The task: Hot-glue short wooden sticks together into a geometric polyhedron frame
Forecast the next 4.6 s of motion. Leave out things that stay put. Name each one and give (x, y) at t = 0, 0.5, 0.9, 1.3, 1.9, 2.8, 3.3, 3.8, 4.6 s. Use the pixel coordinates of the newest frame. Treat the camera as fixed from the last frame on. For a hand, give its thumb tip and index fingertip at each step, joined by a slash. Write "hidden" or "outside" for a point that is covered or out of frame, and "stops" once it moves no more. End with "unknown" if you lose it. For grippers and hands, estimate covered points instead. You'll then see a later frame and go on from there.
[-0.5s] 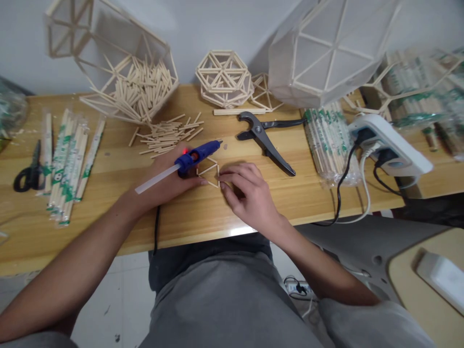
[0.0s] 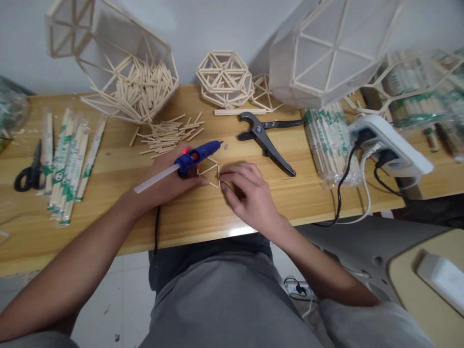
blue hot glue gun: (192, 159) (170, 151) (171, 150) (164, 153) (164, 158) (157, 163) stops
left hand: (210, 180)/(192, 167) (187, 159)/(178, 173) (186, 154)/(176, 168) (179, 159)/(169, 172) (176, 166)/(165, 177) (170, 169)/(158, 178) (171, 168)/(172, 170) unknown
right hand: (225, 185)/(217, 183) (229, 181)/(220, 180) (231, 160)/(222, 155) (213, 136)/(208, 138) (231, 113)/(229, 116) (225, 149)/(222, 159) (227, 151)/(227, 159) (223, 145)/(227, 155) (220, 141)/(221, 152)

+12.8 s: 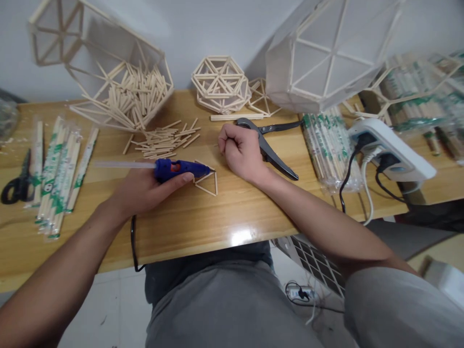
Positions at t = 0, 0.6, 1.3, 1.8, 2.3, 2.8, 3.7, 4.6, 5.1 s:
blue hot glue gun: (176, 170) (175, 170) (174, 170) (176, 171) (177, 175) (177, 173) (178, 175) (174, 189) (173, 189)
left hand: (189, 175)/(176, 186) (189, 176)/(174, 187) (190, 178)/(168, 191) (192, 177)/(172, 189) (193, 181)/(172, 190) (193, 178)/(171, 187) (193, 182)/(171, 191) (186, 200)/(166, 204) (187, 200)/(166, 203)

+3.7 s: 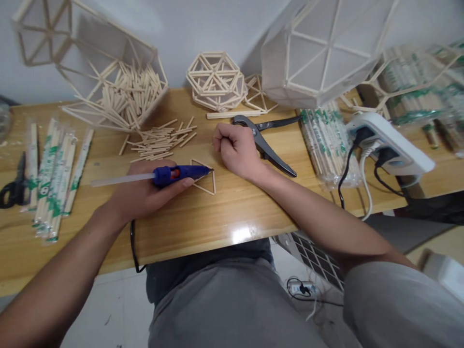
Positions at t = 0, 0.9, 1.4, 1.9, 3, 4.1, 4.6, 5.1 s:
blue hot glue gun: (175, 175) (171, 189) stops
left hand: (190, 181)/(168, 191) (184, 199)/(164, 204) (185, 200)/(164, 203) (184, 200)/(164, 202) (185, 199)/(162, 202) (183, 202)/(161, 203) (186, 197)/(164, 201) (184, 197)/(165, 201)

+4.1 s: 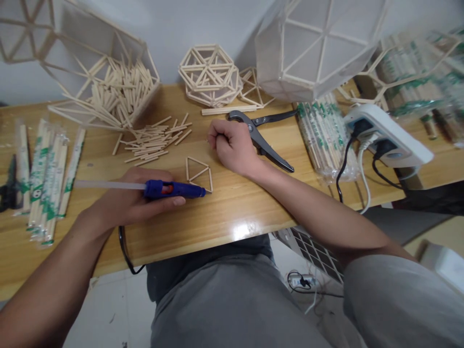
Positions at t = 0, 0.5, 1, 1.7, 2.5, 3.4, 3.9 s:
blue hot glue gun: (167, 189) (168, 186) (167, 187) (142, 171) (109, 149) (121, 154) (119, 152)
right hand: (214, 140)/(208, 148) (215, 140)/(207, 149) (213, 140)/(208, 149) (222, 140)/(214, 148) (199, 147)/(196, 150) (192, 146)/(191, 149) (193, 146)/(191, 149)

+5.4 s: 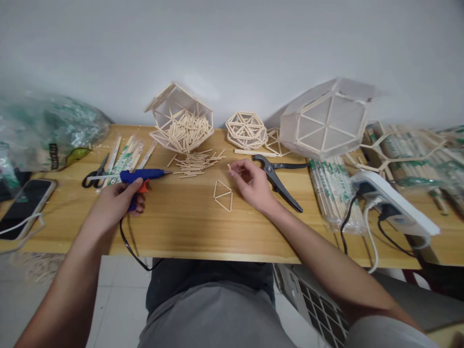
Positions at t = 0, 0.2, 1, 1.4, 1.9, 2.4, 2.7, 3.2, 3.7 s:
short wooden stick: (230, 169) (229, 169) (221, 184) (203, 199) (207, 203) (209, 203) (209, 204) (211, 208) (211, 209)
right hand: (228, 171)/(228, 170) (225, 174)/(226, 173) (219, 193)/(221, 187) (222, 180)/(222, 180) (221, 184)/(220, 182) stops

